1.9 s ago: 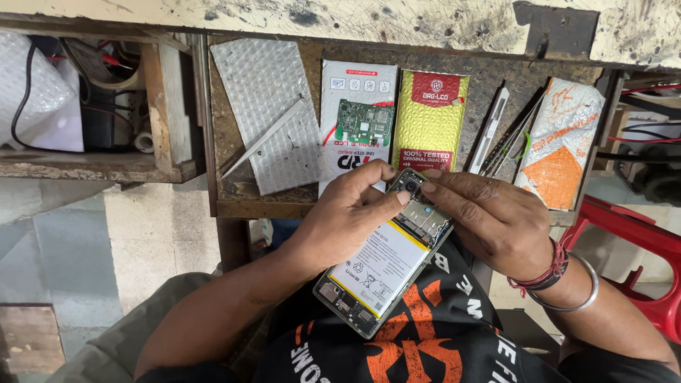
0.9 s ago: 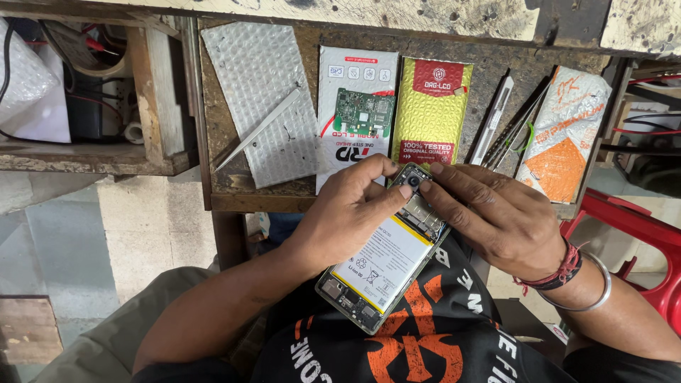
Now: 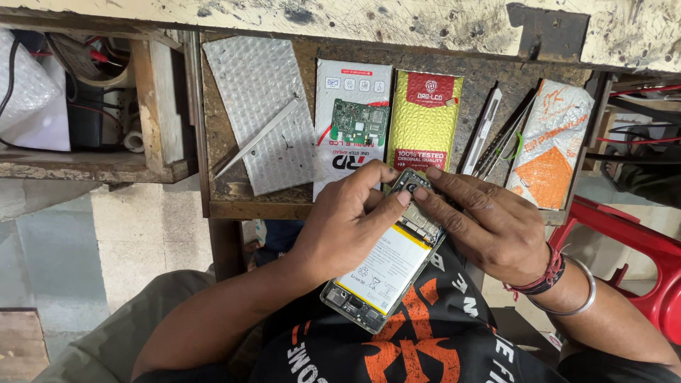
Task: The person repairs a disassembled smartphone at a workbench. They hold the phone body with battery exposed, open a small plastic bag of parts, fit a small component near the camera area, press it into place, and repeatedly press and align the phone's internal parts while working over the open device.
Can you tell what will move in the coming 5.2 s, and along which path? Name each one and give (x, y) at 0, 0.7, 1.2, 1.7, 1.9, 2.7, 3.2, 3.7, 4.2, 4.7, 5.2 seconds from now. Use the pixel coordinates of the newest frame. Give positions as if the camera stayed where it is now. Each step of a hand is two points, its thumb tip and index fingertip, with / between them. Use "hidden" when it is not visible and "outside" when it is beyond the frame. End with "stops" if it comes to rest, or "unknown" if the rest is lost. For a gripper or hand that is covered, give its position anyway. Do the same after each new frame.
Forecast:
right hand: (446, 217)/(420, 192) (449, 212)/(426, 189) (454, 208)/(430, 190) (446, 212)/(427, 187) (453, 211)/(428, 187) (454, 215)/(425, 188) (452, 214)/(424, 188) (449, 212)/(426, 189) (455, 210)/(432, 183) (456, 216)/(434, 187) (454, 232)/(434, 196)

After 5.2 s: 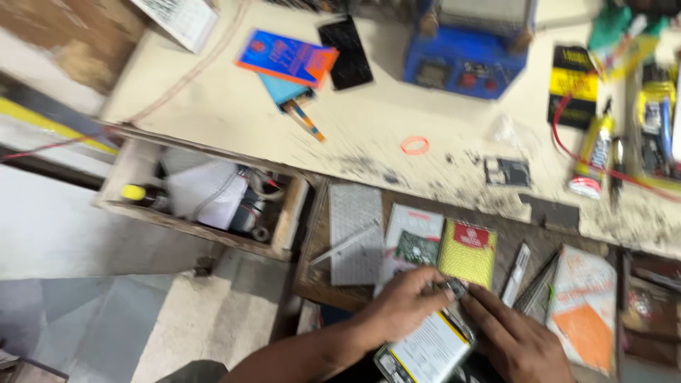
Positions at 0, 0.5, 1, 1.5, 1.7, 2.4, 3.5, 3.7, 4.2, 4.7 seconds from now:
opened smartphone with exposed battery: (429, 343) (433, 335) (459, 323) (437, 291) (437, 281) (433, 279) (433, 279) (433, 282) (439, 291) (441, 294)
left hand: (453, 297)/(448, 291) (459, 310)/(451, 301) (440, 308)/(467, 285) (487, 325)/(465, 255) (478, 312)/(462, 251) (475, 308)/(459, 250) (474, 311)/(461, 251) (475, 316)/(463, 254) (484, 328)/(469, 260) (489, 334)/(470, 265)
right hand: (485, 337)/(466, 296) (462, 316)/(450, 287) (510, 291)/(513, 264) (517, 320)/(508, 287) (517, 312)/(512, 278) (507, 304)/(502, 279) (505, 305)/(500, 285) (504, 309)/(498, 287) (511, 307)/(507, 289) (526, 306)/(516, 288)

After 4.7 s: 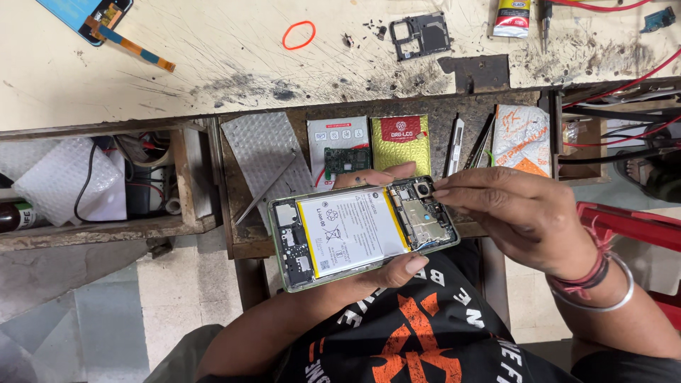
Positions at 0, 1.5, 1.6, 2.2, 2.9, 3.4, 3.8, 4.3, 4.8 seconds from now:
opened smartphone with exposed battery: (364, 231) (369, 235) (369, 235) (371, 234) (358, 235) (366, 241) (366, 245) stops
left hand: (421, 265)/(388, 184) (428, 263)/(386, 186) (429, 262)/(386, 186) (430, 263)/(384, 178) (418, 258)/(373, 185) (426, 261)/(380, 187) (431, 266)/(382, 196) stops
right hand: (460, 208)/(445, 193) (460, 217)/(434, 183) (459, 216)/(432, 182) (459, 232)/(435, 194) (444, 249)/(419, 193) (447, 229)/(421, 188) (448, 228)/(423, 192) (449, 231)/(423, 193) (450, 236)/(423, 194)

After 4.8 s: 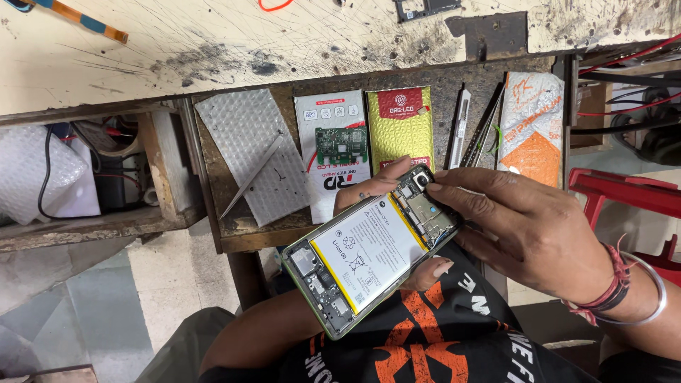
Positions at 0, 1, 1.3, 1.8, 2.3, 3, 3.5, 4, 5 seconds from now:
opened smartphone with exposed battery: (370, 250) (372, 250) (373, 251) (372, 246) (371, 246) (376, 240) (428, 207) (411, 184) (383, 158)
left hand: (447, 272)/(390, 193) (445, 270)/(391, 197) (444, 271)/(389, 197) (444, 269)/(391, 197) (439, 277)/(386, 194) (435, 282)/(393, 201) (403, 332)/(400, 193) (406, 230)/(401, 185) (348, 197)/(332, 112)
right hand: (464, 232)/(435, 188) (464, 232)/(432, 193) (461, 230)/(430, 193) (459, 230)/(435, 191) (458, 226)/(436, 192) (461, 236)/(437, 200) (492, 179)/(465, 178) (441, 191)/(423, 173) (381, 148)/(371, 128)

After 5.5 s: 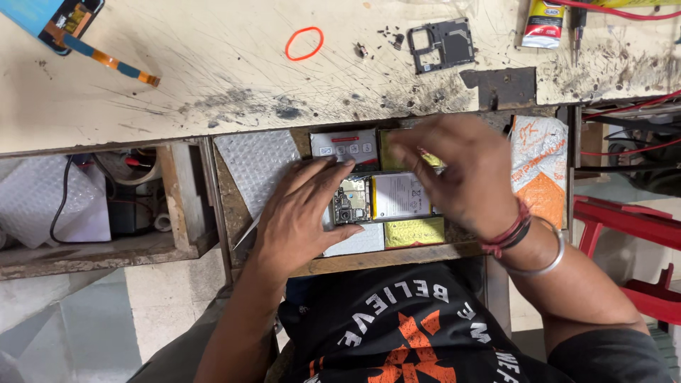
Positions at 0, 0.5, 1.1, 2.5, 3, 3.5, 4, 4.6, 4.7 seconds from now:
opened smartphone with exposed battery: (392, 198) (386, 201) (386, 205) (374, 202) stops
small black phone component: (360, 50) (358, 51) (383, 135) (358, 216) stops
left hand: (360, 234)/(348, 161) (354, 238)/(345, 168) (354, 224)/(339, 175) (337, 200)/(330, 199) (338, 206)/(333, 190) stops
right hand: (395, 151)/(395, 136) (365, 62)/(370, 60) (386, 149)/(387, 142) (357, 228)/(354, 214) stops

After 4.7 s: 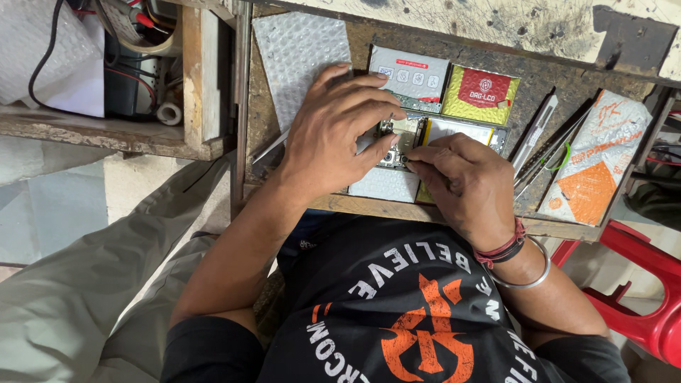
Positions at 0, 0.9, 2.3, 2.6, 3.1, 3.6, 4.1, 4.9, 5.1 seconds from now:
opened smartphone with exposed battery: (439, 145) (442, 146) (445, 147) (450, 147) (457, 148) (459, 149) (463, 150) (465, 160) (461, 166)
left hand: (395, 139)/(398, 118) (396, 139)/(399, 118) (387, 190)/(398, 172) (391, 181)/(401, 162) (395, 182)/(403, 165) (399, 188)/(407, 165) (402, 191)/(413, 162) (403, 193)/(414, 150) (404, 198)/(409, 133)
right hand: (416, 167)/(413, 152) (414, 169)/(411, 157) (445, 175)/(456, 146) (447, 173)/(464, 139) (451, 175)/(469, 141) (453, 177)/(472, 143) (456, 178)/(473, 143) (432, 199)/(436, 171) (424, 200)/(428, 173)

